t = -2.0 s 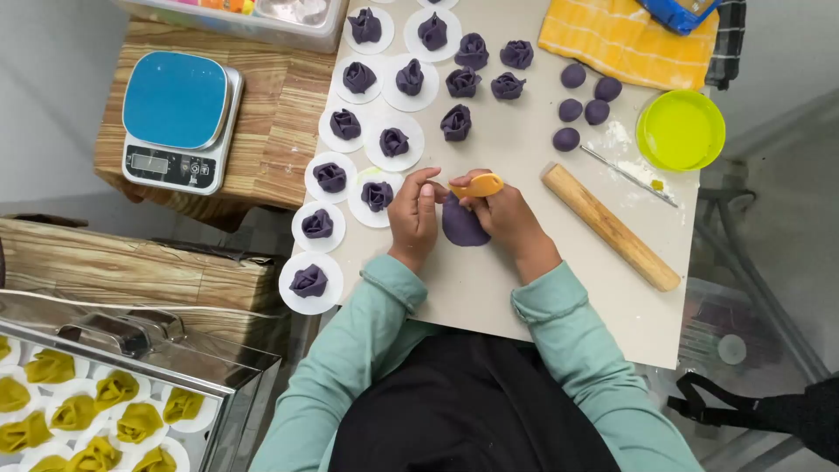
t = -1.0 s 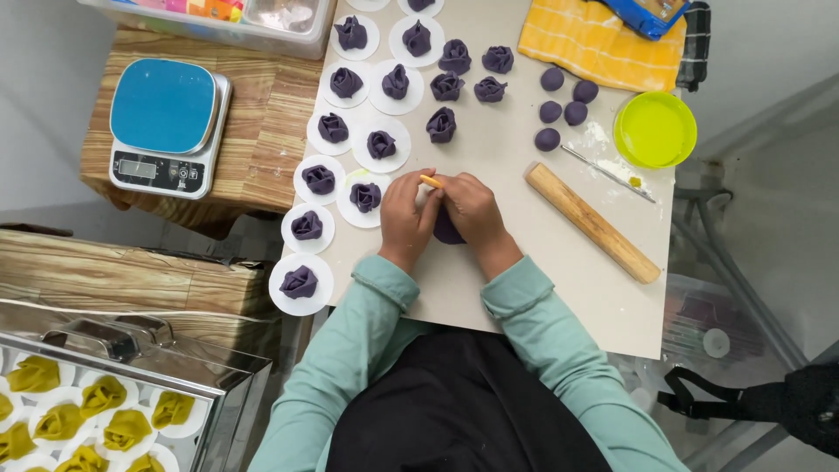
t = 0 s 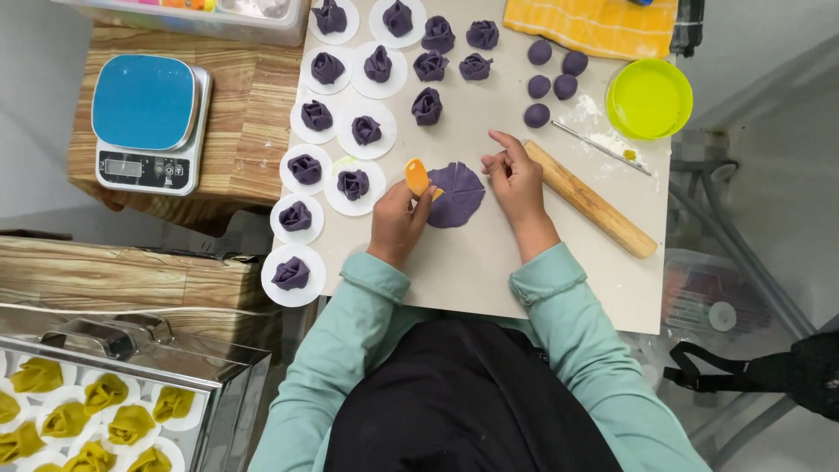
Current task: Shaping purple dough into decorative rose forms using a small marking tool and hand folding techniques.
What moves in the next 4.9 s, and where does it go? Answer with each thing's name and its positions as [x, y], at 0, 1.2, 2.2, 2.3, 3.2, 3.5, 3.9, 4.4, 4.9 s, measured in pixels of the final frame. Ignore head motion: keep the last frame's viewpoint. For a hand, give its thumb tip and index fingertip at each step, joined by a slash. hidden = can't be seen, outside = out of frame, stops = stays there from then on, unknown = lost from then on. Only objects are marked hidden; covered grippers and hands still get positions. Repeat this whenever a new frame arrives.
yellow plastic dough scraper: [419, 180] [431, 194] [413, 218] [427, 216] [512, 222] [545, 224] stops
left hand: [432, 189]/[428, 189] [431, 204]/[427, 201] [415, 226]/[417, 217] [422, 227]/[423, 219] [436, 228]/[433, 215] [435, 229]/[431, 213] [431, 224]/[429, 212] [428, 171]/[432, 155] [414, 166]/[423, 155]
right hand: [484, 155]/[490, 134] [477, 157]/[476, 140] [464, 185]/[466, 161] [439, 227]/[445, 181] [497, 206]/[495, 184] [447, 178]/[448, 159] [444, 173]/[443, 161] [458, 163]/[451, 155] [470, 153]/[462, 143]

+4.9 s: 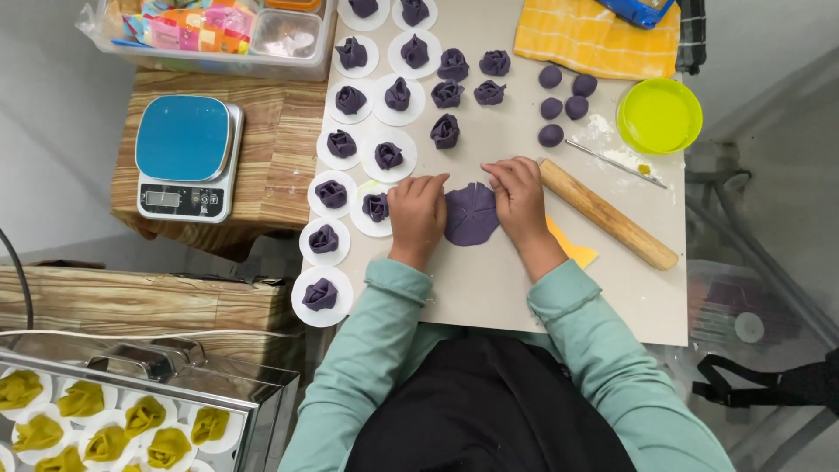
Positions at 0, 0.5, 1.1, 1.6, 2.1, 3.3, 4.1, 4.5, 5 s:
left hand: [438, 189]/[446, 178] [452, 197]/[452, 191] [453, 190]/[451, 191] [459, 195]/[462, 191] [457, 219]/[461, 200] [459, 224]/[457, 225] [460, 224]/[461, 216] stops
right hand: [492, 174]/[483, 165] [468, 191]/[470, 184] [470, 187]/[470, 188] [469, 201]/[469, 199] [469, 210]/[467, 202] [467, 211]/[474, 209] [475, 207]/[480, 207] [478, 208]/[480, 204] [479, 205]/[482, 196]

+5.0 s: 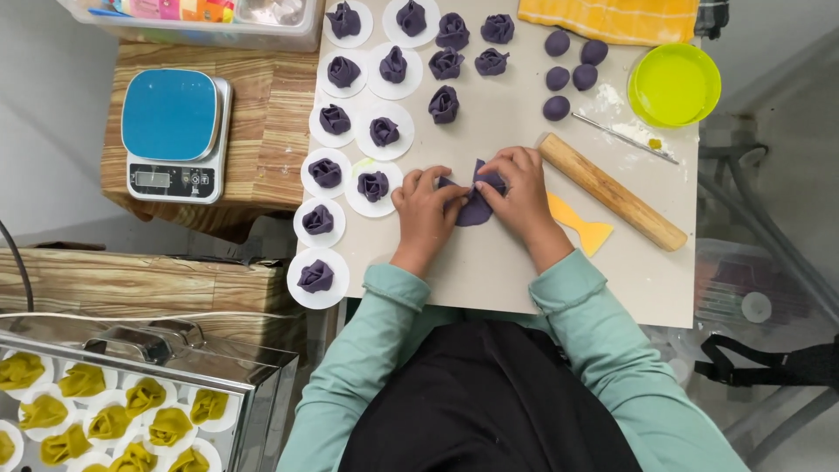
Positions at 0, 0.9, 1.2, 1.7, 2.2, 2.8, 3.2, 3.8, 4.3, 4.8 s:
left hand: [461, 200]/[464, 194] [457, 201]/[461, 199] [448, 194]/[448, 180] [445, 192]/[450, 185] [446, 192]/[454, 189] [452, 196]/[456, 193] [464, 220]/[465, 208] [460, 209]/[462, 206] [463, 208]/[465, 201] [455, 206]/[460, 202]
right hand: [479, 183]/[482, 173] [479, 185]/[487, 174] [491, 172]/[498, 173] [468, 225]/[480, 213] [464, 225]/[478, 219] [460, 218]/[470, 214] [472, 215]/[476, 209] [478, 207]/[477, 203] stops

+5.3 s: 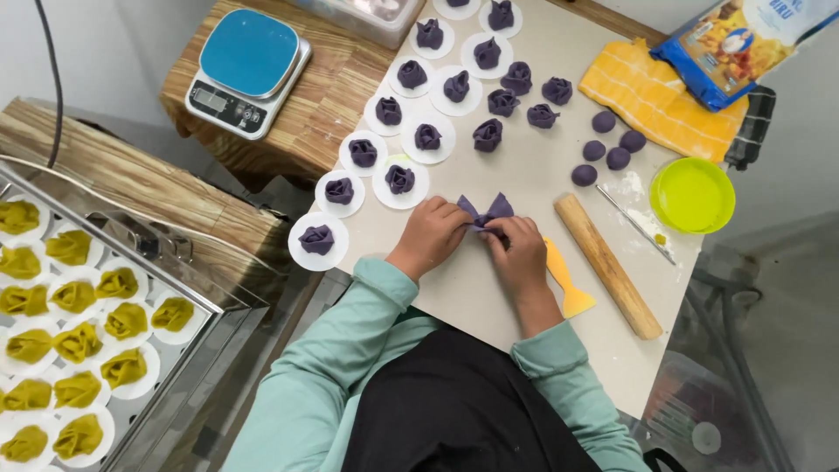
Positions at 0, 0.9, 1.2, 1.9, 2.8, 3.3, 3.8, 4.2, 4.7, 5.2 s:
left hand: [464, 223]/[468, 221] [460, 223]/[466, 220] [462, 220]/[470, 213] [468, 218]/[470, 214] [456, 221]/[472, 208] [457, 217]/[471, 205] [459, 213]/[472, 204] [463, 209]/[473, 201] [479, 205]/[488, 199] [480, 202]/[484, 200]
right hand: [484, 233]/[488, 229] [489, 235]/[490, 230] [491, 230]/[492, 226] [492, 227]/[496, 224] [491, 228]/[495, 232] [505, 203]/[509, 205] [497, 206]/[511, 200] [497, 198]/[504, 204] [488, 199]/[490, 203] [490, 207]/[497, 198]

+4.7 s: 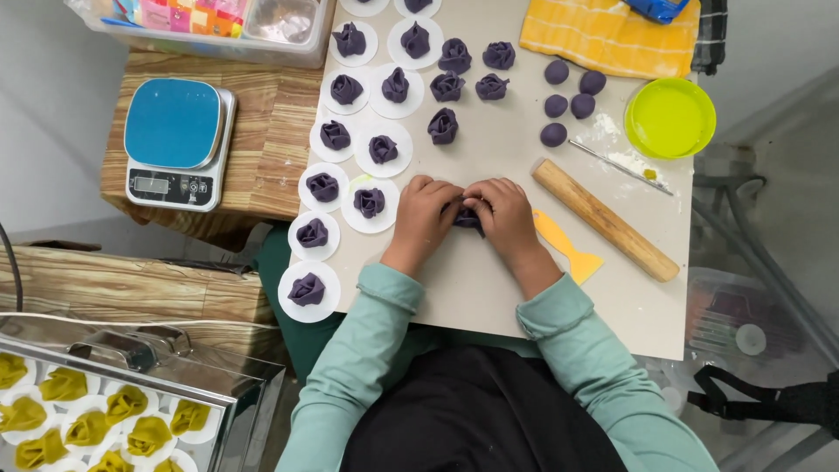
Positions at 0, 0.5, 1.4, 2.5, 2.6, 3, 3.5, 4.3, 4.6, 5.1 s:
left hand: [456, 203]/[463, 195] [455, 202]/[458, 199] [453, 204]/[457, 202] [446, 209]/[452, 210] [443, 211]/[449, 210] [431, 209]/[431, 205] [435, 203]/[434, 196] [437, 192]/[434, 186] [444, 195]/[438, 188] [441, 213]/[437, 210]
right hand: [463, 196]/[466, 198] [468, 204]/[472, 192] [476, 223]/[477, 206] [474, 223]/[480, 194] [477, 224]/[481, 195] [480, 181]/[476, 167] [441, 182]/[440, 178] [448, 190]/[439, 188] [445, 207]/[446, 201] [444, 202]/[445, 200]

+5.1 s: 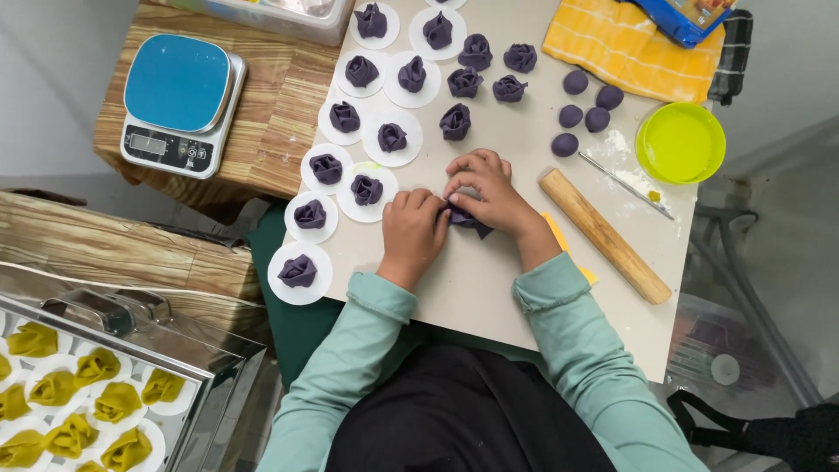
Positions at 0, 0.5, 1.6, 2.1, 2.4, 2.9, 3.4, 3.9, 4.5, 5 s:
yellow plastic dough scraper: [569, 250] [569, 250] [569, 250] [569, 250] [569, 250] [569, 250] [569, 250] [548, 273] [561, 240] [520, 225]
left hand: [445, 212]/[442, 208] [451, 213]/[442, 209] [452, 228]/[459, 212] [450, 223]/[452, 205] [451, 228]/[455, 208] [454, 231]/[459, 210] [455, 233]/[457, 204] stops
right hand: [450, 201]/[450, 199] [452, 195]/[456, 196] [472, 200]/[467, 196] [474, 201]/[469, 197] [478, 201]/[472, 198] [492, 197]/[475, 210] [486, 210]/[492, 210] [541, 250]/[561, 236] [581, 217]/[594, 210] [539, 207]/[556, 200]

